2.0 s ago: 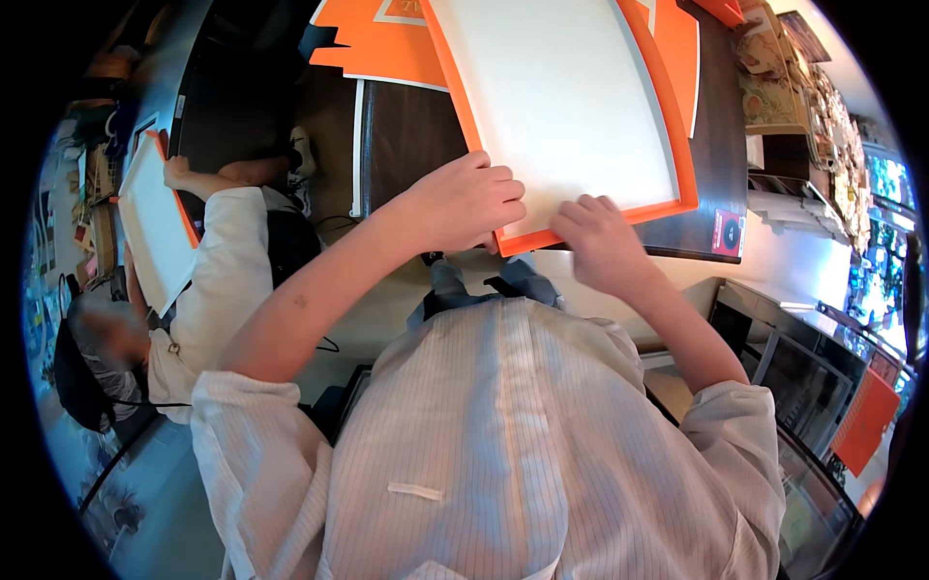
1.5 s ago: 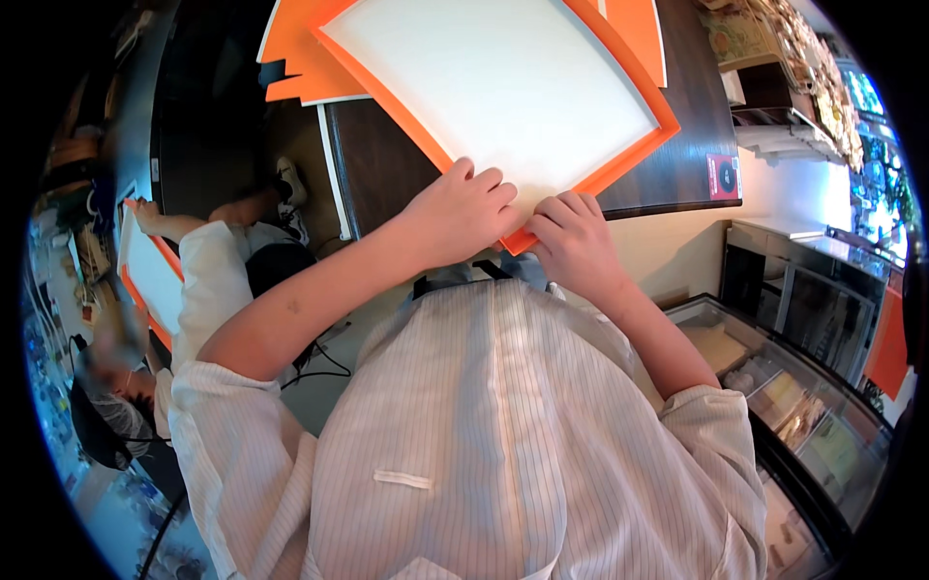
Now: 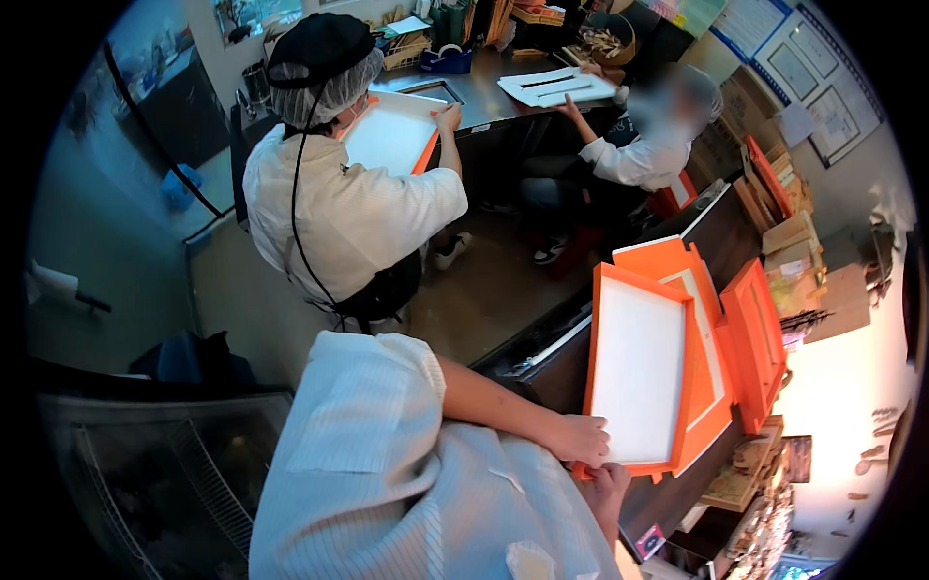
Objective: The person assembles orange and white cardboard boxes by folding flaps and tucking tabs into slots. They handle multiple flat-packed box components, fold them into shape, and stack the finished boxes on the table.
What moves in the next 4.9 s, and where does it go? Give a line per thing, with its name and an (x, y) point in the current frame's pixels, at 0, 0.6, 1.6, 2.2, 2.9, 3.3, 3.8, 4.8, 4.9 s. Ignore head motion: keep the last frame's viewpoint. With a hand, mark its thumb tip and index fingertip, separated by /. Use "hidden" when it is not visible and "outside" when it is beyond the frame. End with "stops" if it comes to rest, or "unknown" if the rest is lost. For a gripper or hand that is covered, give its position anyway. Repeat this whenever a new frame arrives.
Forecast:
assembled orange and white box lid: (640, 371) (628, 325) (645, 347) (640, 358) (629, 371) (631, 397) (655, 417) (783, 373) (777, 356)
flat orange and white box blank: (700, 341) (700, 341) (700, 341) (700, 341) (700, 341) (700, 341) (700, 341) (683, 357) (679, 360)
left hand: (575, 465)/(580, 460) (571, 448)/(570, 446) (556, 431)/(563, 424) (551, 435)/(564, 434) (556, 357)/(565, 351) (551, 428)/(554, 424) (571, 464)/(583, 459) (622, 383)/(633, 352) (615, 405)/(629, 368)
right hand: (590, 481)/(592, 475) (580, 467)/(583, 457) (578, 443)/(579, 437) (576, 448)/(578, 441) (559, 489)/(562, 480) (646, 340)/(661, 329) (654, 378)/(671, 363) (775, 438)/(775, 436) (777, 419)/(777, 417)

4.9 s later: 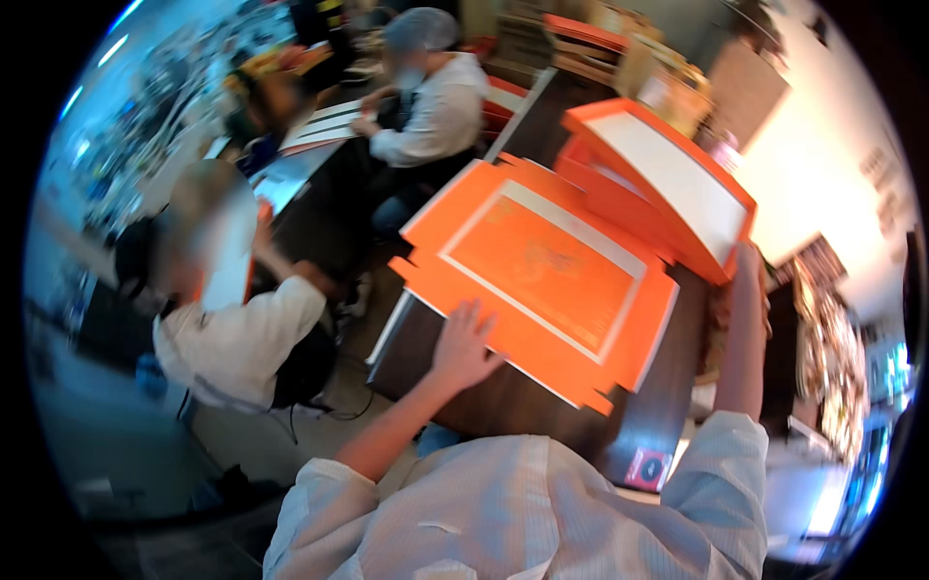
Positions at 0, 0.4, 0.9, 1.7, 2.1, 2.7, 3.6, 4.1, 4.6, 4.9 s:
assembled orange and white box lid: (668, 186) (641, 166) (619, 175) stops
flat orange and white box blank: (541, 271) (541, 299) (530, 333) (510, 330) (519, 336) (328, 213) (465, 371) (476, 365) (480, 350) (482, 343)
left hand: (505, 355)/(494, 314) (507, 423)/(509, 376) (478, 430)/(483, 419) (476, 402)/(470, 404) (467, 421)/(456, 412) (220, 206)/(238, 214) (377, 334)/(370, 324) (408, 396)/(409, 365) (448, 438)/(451, 425) (449, 425)/(451, 420)
right hand: (743, 244)/(745, 242) (724, 223)/(726, 221) (724, 298)/(726, 291) (616, 466)/(630, 455) (519, 435)/(520, 418) (513, 442)/(501, 454) (552, 485)/(552, 482) (561, 478)/(563, 476) (461, 464)/(484, 438) (478, 436)/(480, 434)

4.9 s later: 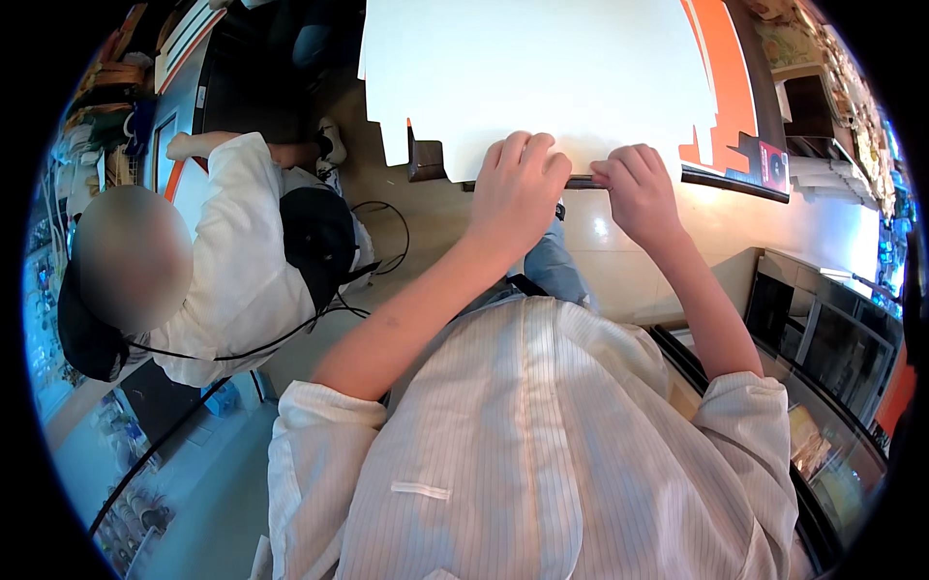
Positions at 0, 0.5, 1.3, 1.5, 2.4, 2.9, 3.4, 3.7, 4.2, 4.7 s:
flat orange and white box blank: (534, 58) (519, 20) (531, 0) (528, 3) (532, 22) (528, 29) (522, 37) (520, 48) (527, 16) (519, 14)
left hand: (557, 175)/(557, 166) (534, 138)/(541, 135) (542, 93)/(540, 70) (539, 103)/(536, 96) (530, 169)/(532, 131) (512, 167)/(515, 144) (510, 175)/(514, 158) (514, 182)/(516, 167) (526, 147)/(525, 132) (517, 116)/(506, 112)
right hand: (596, 176)/(601, 170) (592, 139)/(599, 137) (568, 88)/(573, 59) (578, 105)/(578, 95) (586, 167)/(594, 123) (595, 171)/(607, 138) (594, 177)/(601, 158) (602, 182)/(610, 162) (614, 148)/(619, 133) (584, 114)/(615, 127)

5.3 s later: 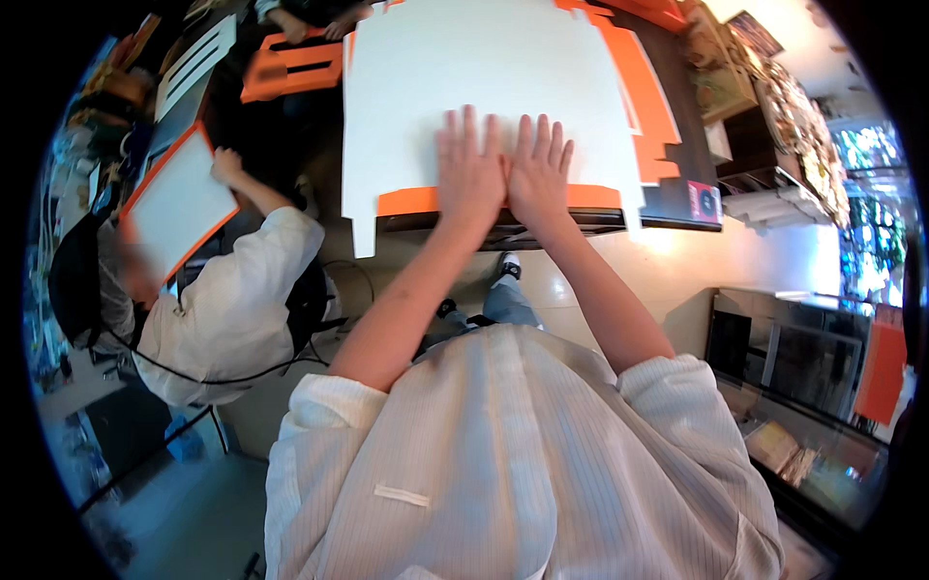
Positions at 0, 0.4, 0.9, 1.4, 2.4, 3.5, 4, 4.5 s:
flat orange and white box blank: (486, 99) (500, 91) (515, 114) (500, 112) (475, 89) (478, 92) (485, 109) (480, 114)
left hand: (496, 156)/(476, 116) (490, 199)/(487, 165) (445, 216)/(447, 213) (415, 158)/(421, 139) (468, 156)/(459, 141) (499, 189)/(491, 166) (504, 210)/(490, 185) (454, 226)/(438, 196)
right hand: (509, 157)/(541, 122) (648, 188)/(643, 162) (645, 234)/(639, 205) (564, 211)/(560, 190) (502, 156)/(517, 134) (517, 168)/(515, 164) (518, 216)/(521, 191) (551, 221)/(557, 187)

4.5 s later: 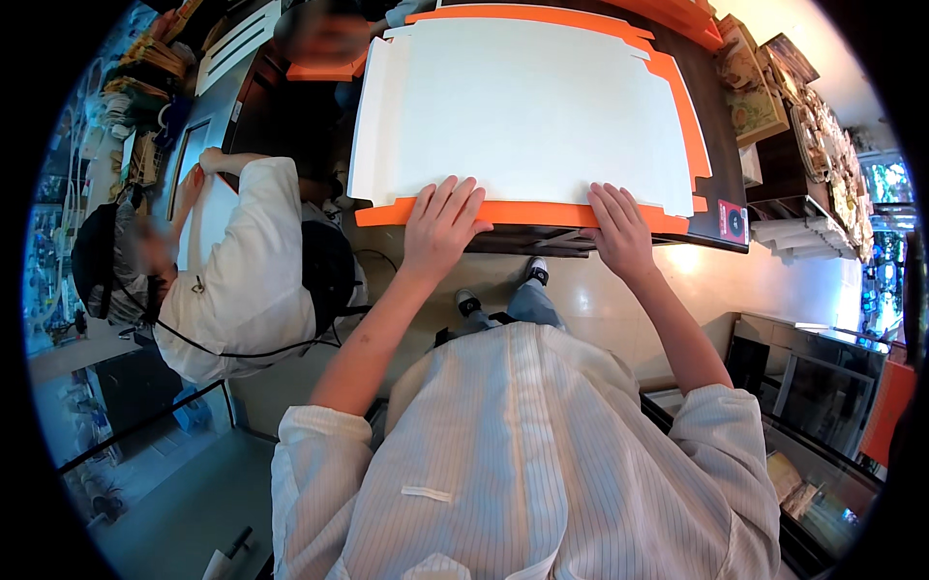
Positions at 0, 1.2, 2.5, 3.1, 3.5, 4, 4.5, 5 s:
flat orange and white box blank: (523, 116) (526, 116) (528, 107) (540, 95) (543, 96) (535, 101) (536, 108) (538, 131)
left hand: (489, 223)/(476, 192) (440, 217)/(451, 199) (507, 176)/(498, 155) (465, 143)/(447, 104) (508, 144)/(488, 102) (508, 201)/(499, 175) (448, 157)/(453, 152) (402, 114)/(403, 117)
right hand: (583, 227)/(592, 194) (615, 229)/(622, 206) (557, 175)/(569, 156) (613, 161)/(640, 130) (578, 143)/(611, 115) (649, 224)/(646, 205) (648, 257)/(650, 221) (668, 256)/(660, 222)

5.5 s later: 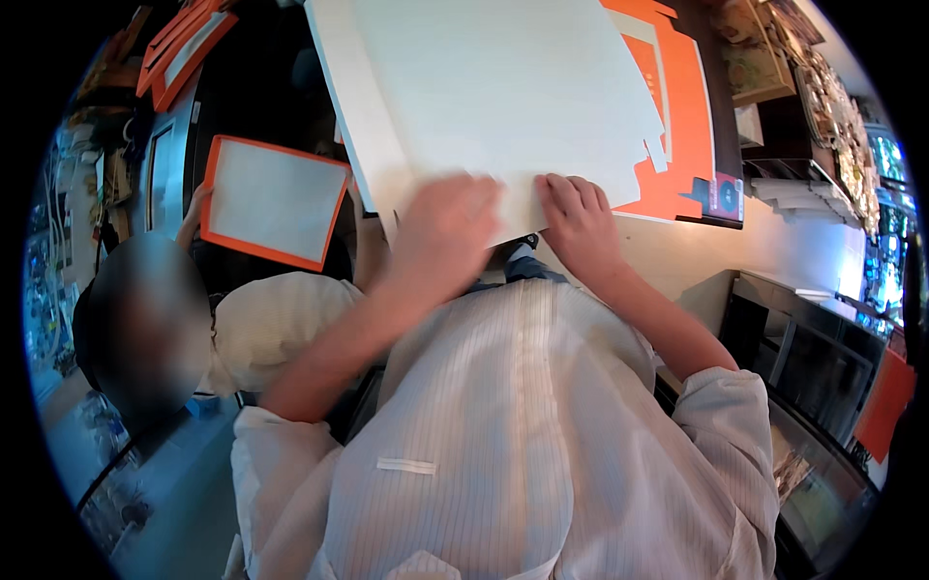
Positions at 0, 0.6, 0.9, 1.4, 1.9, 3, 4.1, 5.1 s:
flat orange and white box blank: (486, 94) (470, 71) (469, 60) (464, 73) (469, 70) (477, 72) (474, 65) (487, 74)
left hand: (470, 209)/(480, 170) (483, 158)/(474, 143) (470, 155)/(452, 124) (491, 193)/(479, 170) (491, 209)/(483, 183) (444, 211)/(443, 195) (447, 159)/(445, 110) (501, 134)/(496, 99)
right hand: (557, 216)/(544, 186) (492, 162)/(503, 114) (546, 129)/(560, 86) (527, 162)/(530, 159) (536, 203)/(533, 175) (577, 207)/(579, 185) (577, 158)/(574, 113) (537, 123)/(557, 89)

